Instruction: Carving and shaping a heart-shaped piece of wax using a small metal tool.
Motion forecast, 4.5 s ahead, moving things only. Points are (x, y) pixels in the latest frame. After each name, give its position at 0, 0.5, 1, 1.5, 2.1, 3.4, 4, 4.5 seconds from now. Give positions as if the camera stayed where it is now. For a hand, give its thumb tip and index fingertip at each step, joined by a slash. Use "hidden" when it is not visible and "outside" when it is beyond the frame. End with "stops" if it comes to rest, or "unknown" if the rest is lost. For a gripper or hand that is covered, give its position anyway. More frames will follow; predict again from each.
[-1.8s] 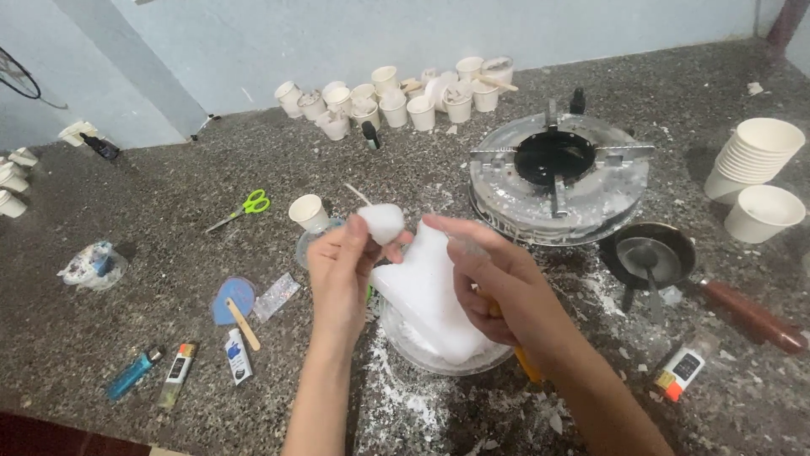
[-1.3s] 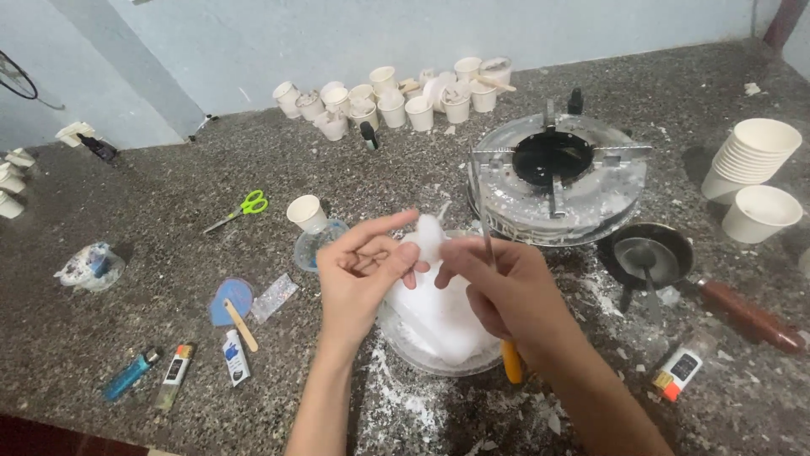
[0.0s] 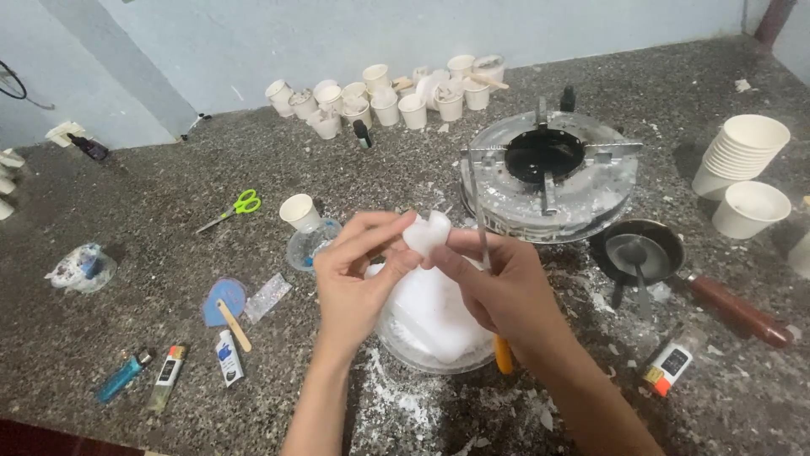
white heart-shaped wax candle with wick: (427, 236) (423, 235) (417, 241) (408, 242) (395, 238) (404, 243) stops
small knife with orange handle: (489, 269) (494, 263) (481, 269) (478, 269) (496, 241) (444, 264) stops
left hand: (421, 253)/(407, 215) (424, 255)/(406, 226) (422, 260)/(402, 227) (424, 252)/(419, 219) (393, 239)/(410, 209) (405, 249)/(417, 238) (399, 241)/(406, 220) (409, 251)/(418, 221)
right hand: (434, 252)/(434, 255) (432, 245)/(429, 252) (445, 248)/(415, 264) (432, 254)/(413, 275) (477, 231)/(453, 211) (432, 278)/(419, 236) (427, 280)/(409, 228) (435, 281)/(418, 236)

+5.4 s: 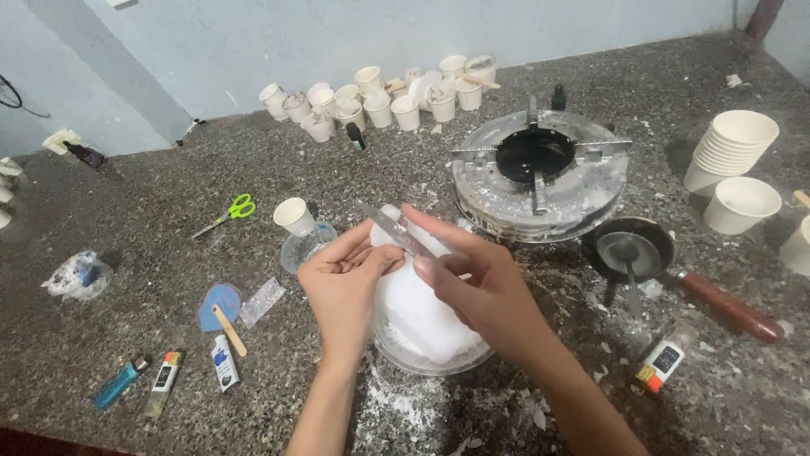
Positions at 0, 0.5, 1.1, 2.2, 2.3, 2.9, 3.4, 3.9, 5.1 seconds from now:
small knife with orange handle: (427, 256) (434, 253) (434, 255) (452, 259) (444, 261) (433, 254) stops
right hand: (420, 260)/(404, 202) (421, 260)/(407, 206) (421, 263)/(408, 212) (440, 245)/(427, 187) (432, 250)/(417, 194) (425, 259)/(411, 193) (418, 264)/(404, 201) (419, 268)/(406, 209) (421, 266)/(407, 201)

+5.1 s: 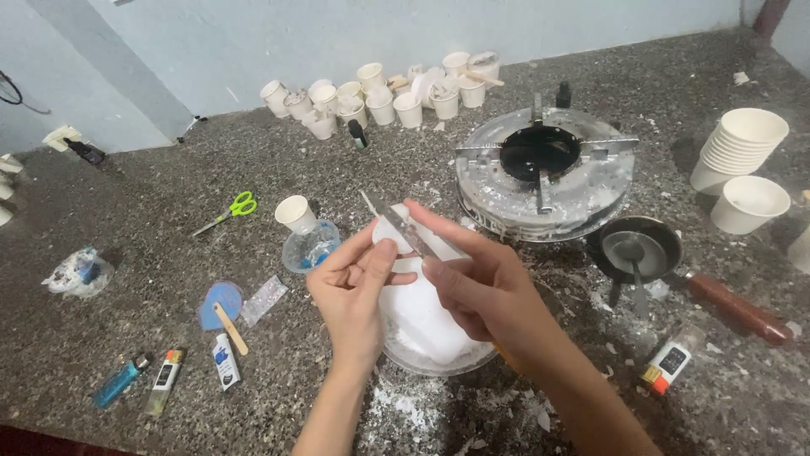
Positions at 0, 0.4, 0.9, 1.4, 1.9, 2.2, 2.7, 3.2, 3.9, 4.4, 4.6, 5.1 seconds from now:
white heart-shaped wax candle with wick: (394, 229) (392, 227) (392, 227) (402, 226) (387, 234) (405, 240) (411, 242) (413, 252) (401, 267) (427, 240) (428, 241) (410, 240)
small knife with orange handle: (433, 258) (434, 259) (456, 270) (453, 270) (444, 279) (457, 271) (463, 265) (462, 256) (443, 261) (473, 262) (471, 261) (454, 264)
left hand: (390, 246)/(383, 217) (394, 245)/(383, 211) (391, 243)/(384, 213) (405, 247)/(382, 216) (381, 239)/(367, 218) (405, 242)/(386, 224) (419, 261)/(391, 221) (438, 271)/(403, 214) (395, 254)/(425, 247) (400, 244)/(404, 201) (446, 272)/(410, 210) (412, 253)/(408, 205)
right hand: (425, 266)/(411, 199) (425, 263)/(410, 198) (449, 246)/(414, 206) (446, 247)/(404, 216) (428, 265)/(406, 220) (429, 252)/(415, 271) (431, 254)/(420, 259) (420, 265)/(432, 250) (418, 271)/(430, 293) (444, 244)/(431, 257) (436, 239)/(440, 270) (425, 254)/(420, 278)

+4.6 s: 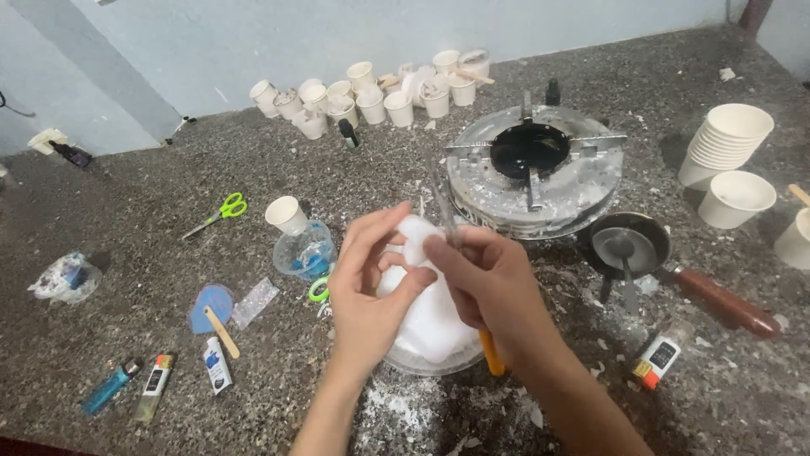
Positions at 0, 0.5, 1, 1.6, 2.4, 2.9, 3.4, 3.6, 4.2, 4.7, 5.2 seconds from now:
white heart-shaped wax candle with wick: (419, 241) (400, 240) (399, 239) (404, 234) (396, 223) (371, 218) (382, 220) (379, 220) (377, 229) stops
small knife with orange handle: (462, 260) (445, 263) (449, 254) (464, 241) (438, 244) (413, 247) (443, 238) (427, 250) (404, 269) stops
left hand: (438, 271)/(400, 209) (402, 253)/(398, 204) (403, 252)/(390, 226) (399, 246)/(382, 219) (395, 233)/(390, 211) (381, 240)/(356, 214) (388, 242)/(371, 210) (375, 239)/(367, 213) (390, 253)/(364, 200) (379, 257)/(367, 204) (381, 257)/(370, 208)
right hand: (426, 238)/(431, 269) (416, 253)/(412, 278) (416, 261)/(420, 250) (429, 243)/(437, 244) (452, 241)/(421, 275) (416, 261)/(396, 223) (433, 243)/(418, 258) (425, 252)/(402, 229) (402, 281)/(439, 310) (402, 285)/(390, 203) (406, 286)/(394, 211)

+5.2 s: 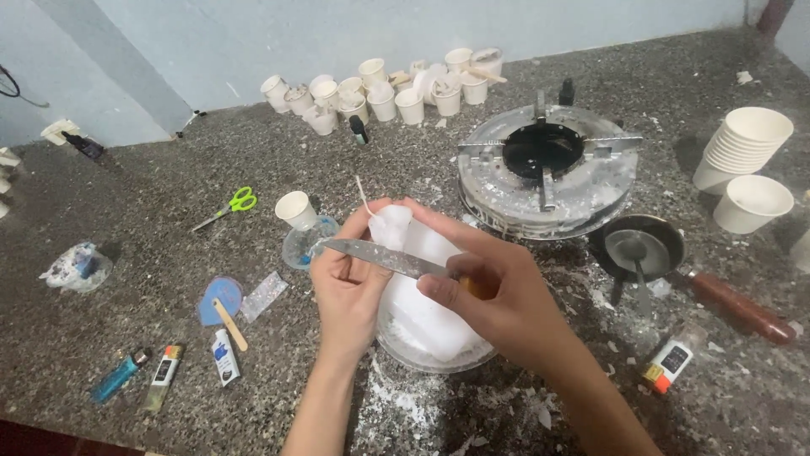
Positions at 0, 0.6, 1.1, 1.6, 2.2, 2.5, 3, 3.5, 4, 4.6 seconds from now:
white heart-shaped wax candle with wick: (390, 227) (392, 231) (404, 238) (391, 233) (394, 231) (370, 226) (374, 226) (381, 226) (387, 233) (383, 232)
small knife with orange handle: (420, 269) (422, 268) (424, 259) (416, 270) (419, 261) (404, 279) (404, 272) stops
left hand: (395, 253)/(383, 204) (397, 251)/(386, 212) (416, 257)/(399, 215) (373, 248)/(400, 215) (378, 247)/(395, 202) (376, 224)/(382, 197) (396, 235)/(388, 207) (366, 249)/(375, 208) (377, 261)/(386, 212) (374, 252)/(378, 207)
right hand: (421, 282)/(409, 207) (420, 283)/(410, 215) (428, 273)/(411, 210) (416, 285)/(404, 198) (421, 272)/(405, 201) (406, 290)/(393, 208) (408, 285)/(391, 207) (412, 282)/(393, 209) (412, 285)/(392, 212) (412, 291)/(393, 210)

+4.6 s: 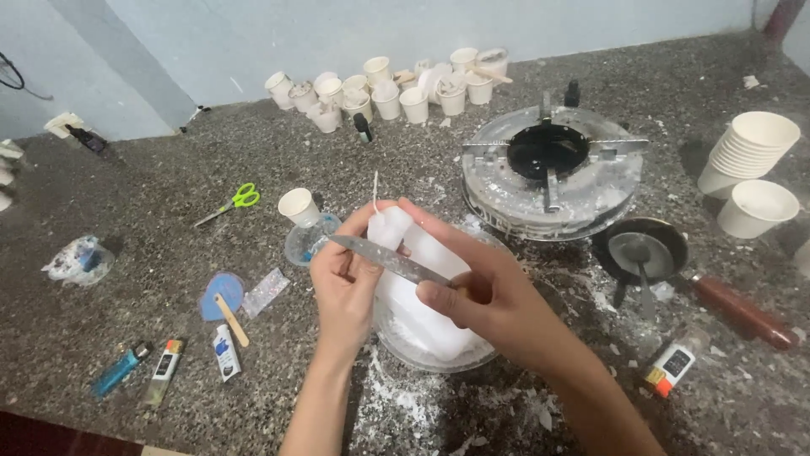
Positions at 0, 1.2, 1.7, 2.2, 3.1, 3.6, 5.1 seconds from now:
white heart-shaped wax candle with wick: (389, 229) (398, 233) (387, 230) (389, 233) (397, 223) (401, 223) (426, 228)
small knife with orange handle: (415, 272) (430, 263) (419, 273) (420, 275) (431, 257) (436, 253) (504, 235)
left hand: (379, 249)/(383, 204) (391, 259)/(395, 211) (377, 252)/(381, 207) (384, 254)/(386, 209) (389, 246)/(387, 205) (390, 234)/(381, 215) (427, 251)/(405, 198)
right hand: (418, 289)/(398, 207) (428, 278)/(406, 215) (421, 290)/(398, 213) (423, 292)/(399, 212) (426, 269)/(414, 200) (430, 265)/(414, 228) (453, 239)/(458, 227)

